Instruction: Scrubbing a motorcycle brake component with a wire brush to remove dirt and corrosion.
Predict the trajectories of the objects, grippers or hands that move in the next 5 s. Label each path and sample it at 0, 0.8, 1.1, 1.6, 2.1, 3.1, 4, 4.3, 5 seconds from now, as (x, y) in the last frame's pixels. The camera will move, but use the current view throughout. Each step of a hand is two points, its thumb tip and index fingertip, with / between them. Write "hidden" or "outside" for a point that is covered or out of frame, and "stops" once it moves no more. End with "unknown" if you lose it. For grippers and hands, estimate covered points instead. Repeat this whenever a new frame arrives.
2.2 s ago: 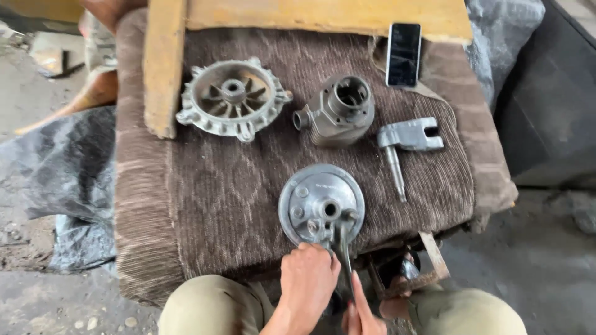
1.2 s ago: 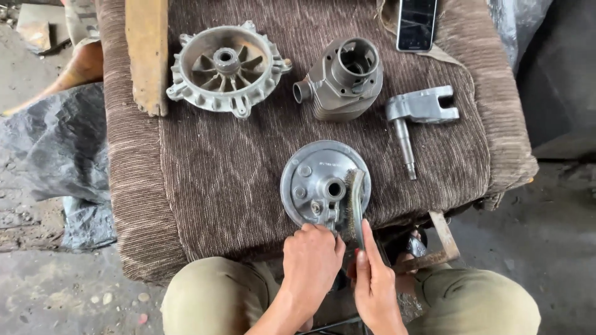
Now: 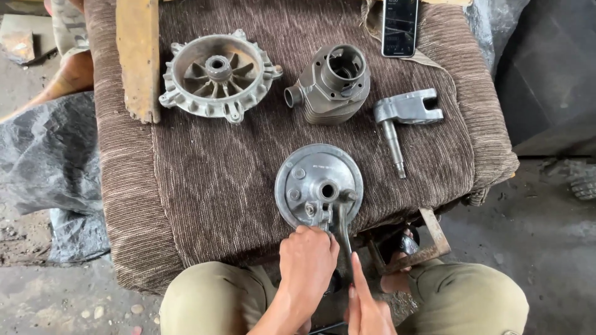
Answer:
wire brush with red handle: (346, 249) (349, 244) (349, 195) (350, 245) (349, 207) (347, 257) (349, 245) (347, 193) (346, 188)
left hand: (332, 233)/(312, 243) (332, 231)/(314, 244) (330, 238)/(313, 246) (331, 233)/(314, 247) (333, 237)/(313, 245) (330, 235)/(313, 246) (316, 243)/(314, 251) stops
right hand: (350, 287)/(357, 250) (352, 280)/(360, 246) (352, 231)/(361, 195) (355, 278)/(361, 249) (351, 246)/(360, 207) (352, 290)/(361, 259) (353, 282)/(362, 246) (348, 230)/(359, 195) (348, 224)/(360, 189)

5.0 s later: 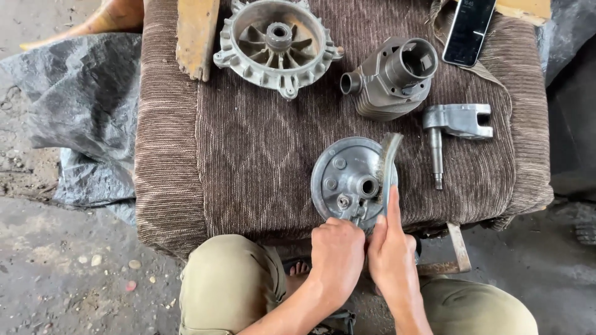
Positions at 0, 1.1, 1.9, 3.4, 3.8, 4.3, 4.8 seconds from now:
wire brush with red handle: (386, 186) (380, 224) (386, 257) (388, 197) (379, 238) (377, 249) (384, 196)
left hand: (339, 235)/(338, 241) (348, 230)/(338, 240) (358, 233)/(338, 241) (344, 230)/(338, 241) (356, 230)/(340, 243) (359, 231)/(339, 243) (341, 232)/(337, 242)
right hand: (382, 222)/(399, 190) (376, 260)/(392, 226) (400, 299)/(403, 264) (382, 233)/(400, 199) (377, 270)/(389, 238) (376, 284)/(386, 249) (379, 233)/(397, 201)

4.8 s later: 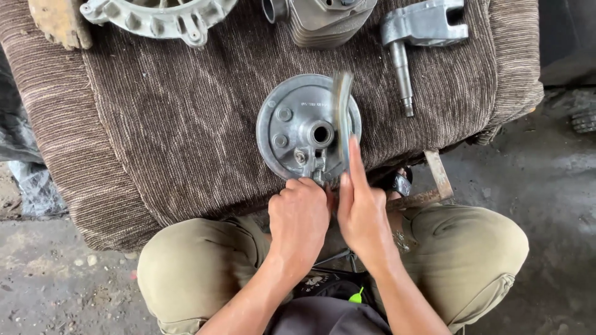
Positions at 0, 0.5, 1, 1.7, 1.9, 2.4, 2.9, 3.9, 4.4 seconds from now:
wire brush with red handle: (344, 141) (346, 153) (346, 189) (367, 221) (366, 185) (359, 196) (363, 164) (357, 173) (365, 151)
left hand: (308, 190)/(305, 201) (318, 188)/(306, 203) (326, 184)/(306, 204) stops
right hand: (345, 184)/(358, 144) (346, 192)/(356, 152) (349, 229)/(357, 192) (369, 251)/(375, 216) (368, 211)/(375, 177) (358, 228)/(370, 193) (360, 199)/(374, 163) (357, 199)/(367, 168) (364, 176)/(378, 149)

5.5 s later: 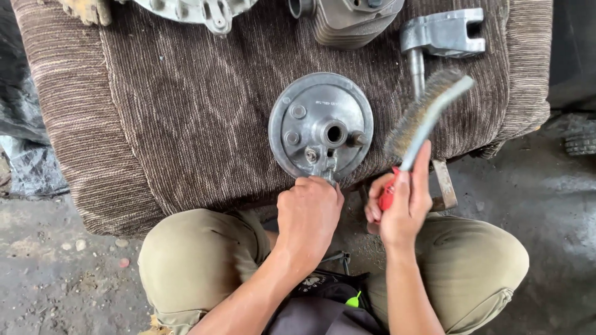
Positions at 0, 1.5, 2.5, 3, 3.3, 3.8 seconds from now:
round silver brake backing plate: (321, 127) (312, 139) (309, 136) (308, 135) stops
wire brush with red handle: (412, 145) (390, 187) (369, 159) (362, 187) (363, 169) (358, 188)
left hand: (332, 189)/(313, 199) (297, 199)/(273, 203) (298, 195)/(277, 200) (302, 193)/(281, 199) (303, 191)/(284, 200) (305, 193)/(282, 195)
right hand: (404, 177)/(425, 144) (404, 217)/(400, 185) (373, 190)/(375, 162) (365, 209)/(369, 179) (365, 196)/(370, 168) (364, 213)/(362, 184)

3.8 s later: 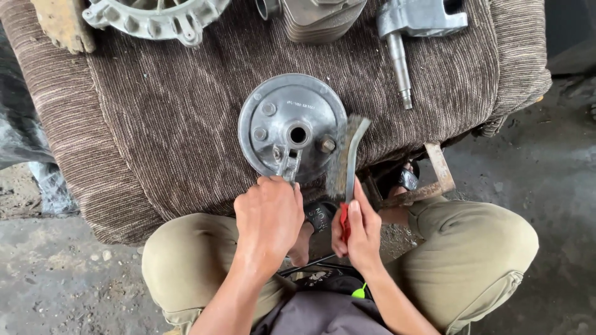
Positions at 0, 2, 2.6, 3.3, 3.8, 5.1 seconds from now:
round silver brake backing plate: (292, 128) (317, 160) (289, 123) (281, 132) (278, 131) (284, 116)
wire brush with red handle: (348, 179) (387, 147) (347, 188) (343, 168) (347, 182) (334, 177)
left hand: (296, 188)/(275, 192) (562, 320)/(519, 135) (299, 186)/(275, 191) (278, 182)/(261, 189) (284, 179)/(268, 191) (319, 176)/(299, 189)
right hand: (355, 203)/(352, 174) (398, 197)/(402, 164) (359, 218)/(358, 198) (360, 203)/(353, 171) (365, 221)/(358, 185) (353, 215)/(345, 186)

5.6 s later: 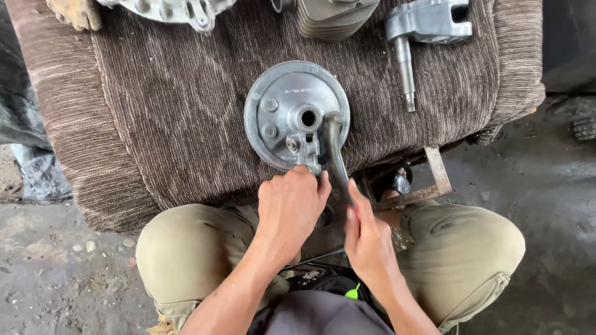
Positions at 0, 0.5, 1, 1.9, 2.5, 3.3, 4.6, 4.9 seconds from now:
wire brush with red handle: (340, 177) (335, 121) (422, 161) (416, 166) (337, 152) (336, 183) (338, 169) (336, 135)
right hand: (353, 210)/(348, 182) (344, 161)/(346, 130) (409, 196)/(420, 180) (401, 190)/(398, 207) (343, 185)/(348, 156) (349, 214)/(345, 186) (346, 205)/(349, 172) (340, 175)/(344, 141)

